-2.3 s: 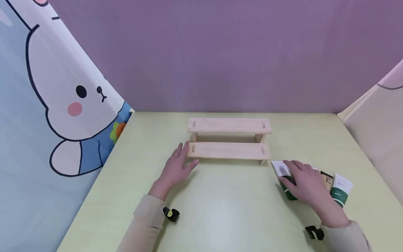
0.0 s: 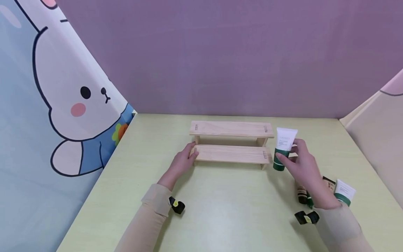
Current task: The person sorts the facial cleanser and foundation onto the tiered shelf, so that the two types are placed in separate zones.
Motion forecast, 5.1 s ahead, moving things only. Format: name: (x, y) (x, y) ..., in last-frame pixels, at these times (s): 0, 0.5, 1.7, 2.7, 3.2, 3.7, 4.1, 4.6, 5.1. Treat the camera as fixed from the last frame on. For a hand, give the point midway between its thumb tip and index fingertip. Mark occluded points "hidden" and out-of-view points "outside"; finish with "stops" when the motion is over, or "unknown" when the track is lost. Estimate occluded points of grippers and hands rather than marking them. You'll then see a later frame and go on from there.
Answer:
white and green cleanser tube: (283, 148) (265, 135) (210, 116) stops
right hand: (283, 148) (263, 135) (208, 115) (234, 145) (264, 169) (298, 185) (310, 194) (310, 198) (309, 193)

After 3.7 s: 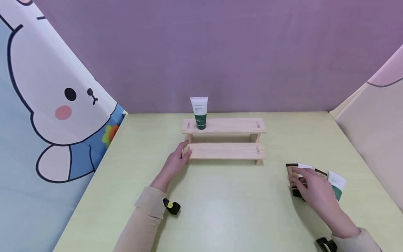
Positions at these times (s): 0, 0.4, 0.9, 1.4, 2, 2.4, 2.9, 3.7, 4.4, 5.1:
white and green cleanser tube: (305, 172) (305, 172) (309, 183) (302, 182) (299, 172) (290, 165) (274, 151) (246, 124) (224, 113) (223, 112)
right hand: (292, 175) (304, 183) (304, 187) (303, 182) (300, 176) (290, 170) (272, 154) (245, 127) (222, 115) (232, 121)

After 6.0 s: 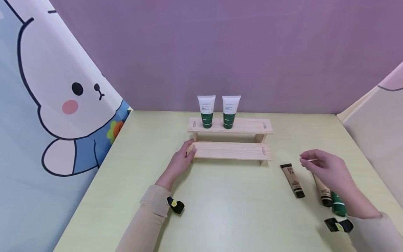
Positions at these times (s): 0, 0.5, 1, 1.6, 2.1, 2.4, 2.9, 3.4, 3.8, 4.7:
white and green cleanser tube: (338, 200) (338, 200) (338, 200) (352, 197) (354, 196) (356, 189) (343, 172) (311, 152) (289, 134) (255, 113)
right hand: (301, 159) (336, 184) (343, 193) (339, 191) (343, 189) (343, 187) (324, 171) (298, 148) (280, 132) (253, 112)

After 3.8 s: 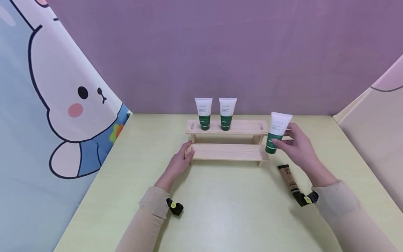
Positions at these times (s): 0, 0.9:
white and green cleanser tube: (276, 132) (249, 114)
right hand: (276, 133) (250, 114)

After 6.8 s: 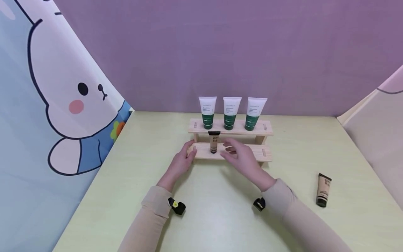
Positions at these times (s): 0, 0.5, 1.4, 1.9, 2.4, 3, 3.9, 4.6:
beige foundation tube with black cap: (323, 190) (323, 190) (320, 189) (317, 187) (314, 185) (312, 178) (298, 174) (286, 167)
right hand: (220, 147) (250, 164) (319, 185) (321, 189) (317, 188) (313, 181) (297, 179) (284, 170)

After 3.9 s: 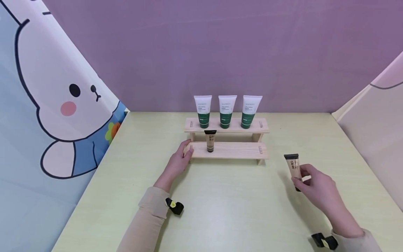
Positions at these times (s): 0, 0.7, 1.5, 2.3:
beige foundation tube with black cap: (295, 171) (282, 164) (258, 149) hidden
right hand: (294, 176) (280, 167) (257, 153) unknown

